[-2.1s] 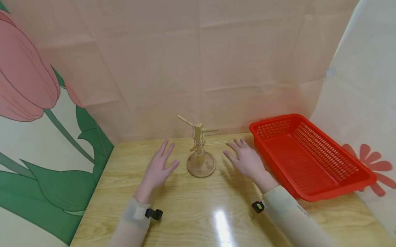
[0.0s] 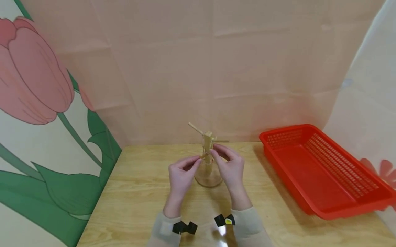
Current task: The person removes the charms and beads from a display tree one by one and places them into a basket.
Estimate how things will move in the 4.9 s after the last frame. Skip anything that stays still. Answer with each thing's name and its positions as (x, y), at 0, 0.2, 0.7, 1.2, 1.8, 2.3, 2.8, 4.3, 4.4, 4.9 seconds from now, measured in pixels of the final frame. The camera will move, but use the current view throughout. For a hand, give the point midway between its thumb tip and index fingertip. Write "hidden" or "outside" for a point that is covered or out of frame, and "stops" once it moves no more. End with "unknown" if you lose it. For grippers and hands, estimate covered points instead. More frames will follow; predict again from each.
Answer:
cream beaded bracelet: (212, 146) (211, 146) (210, 145) (211, 143) (211, 143) (212, 142) (213, 143) (225, 145) (227, 145) (230, 144)
right hand: (220, 148) (219, 148) (218, 148) (218, 145) (218, 145) (218, 145) (220, 145) (232, 143) (234, 143) (239, 141)

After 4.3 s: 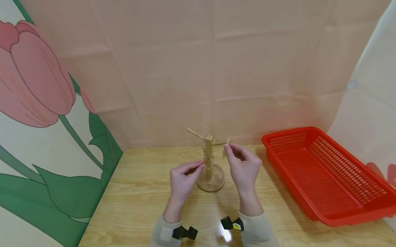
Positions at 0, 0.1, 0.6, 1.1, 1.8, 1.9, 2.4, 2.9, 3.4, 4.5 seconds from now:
cream beaded bracelet: (226, 148) (228, 148) (231, 148) (237, 147) (253, 153) (257, 153) (279, 155) (293, 155) (301, 161) (306, 174)
left hand: (210, 165) (210, 165) (208, 164) (205, 162) (203, 160) stops
right hand: (233, 146) (235, 146) (240, 144) (245, 145) (265, 150) (269, 150) (291, 153) (305, 152) (312, 158) (315, 171)

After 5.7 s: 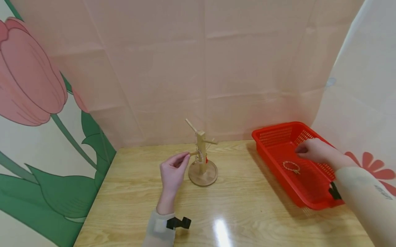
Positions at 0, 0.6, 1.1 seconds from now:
right hand: (303, 155) (300, 153) (286, 146)

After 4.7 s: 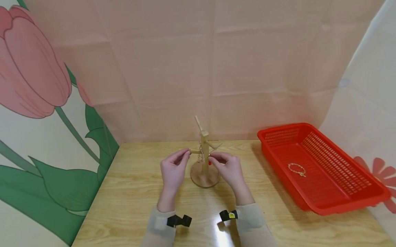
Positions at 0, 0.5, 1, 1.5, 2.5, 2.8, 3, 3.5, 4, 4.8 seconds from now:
red charm on gold ring: (210, 160) (210, 160) (210, 159) (210, 159) (210, 159) (210, 159) (210, 159) (211, 157) (214, 155) (219, 152)
right hand: (216, 157) (216, 157) (216, 158) (216, 157) (217, 157) (217, 157) (217, 157) (219, 155) (222, 154) (227, 151)

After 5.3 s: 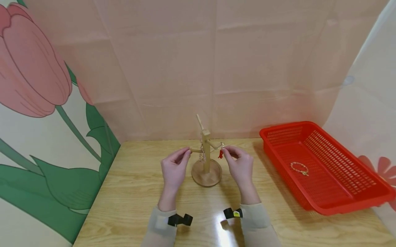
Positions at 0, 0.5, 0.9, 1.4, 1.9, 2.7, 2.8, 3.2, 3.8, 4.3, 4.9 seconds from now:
red charm on gold ring: (222, 150) (223, 149) (224, 149) (226, 149) (227, 148) (235, 147) (236, 147) (246, 149) (265, 146) (272, 143) (283, 138)
right hand: (230, 149) (233, 148) (234, 147) (235, 147) (237, 146) (246, 144) (248, 144) (260, 147) (279, 143) (286, 142) (296, 138)

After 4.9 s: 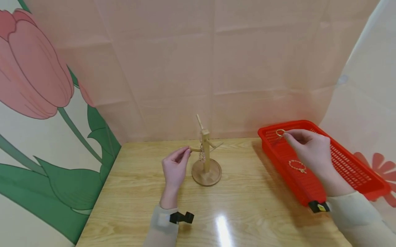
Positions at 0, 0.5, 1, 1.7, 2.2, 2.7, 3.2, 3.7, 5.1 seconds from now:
red charm on gold ring: (280, 136) (287, 134) (288, 139) (290, 146) (291, 151) (288, 154) (286, 154) stops
right hand: (293, 135) (299, 134) (300, 138) (301, 145) (300, 150) (296, 153) (296, 153) (296, 151) (299, 144)

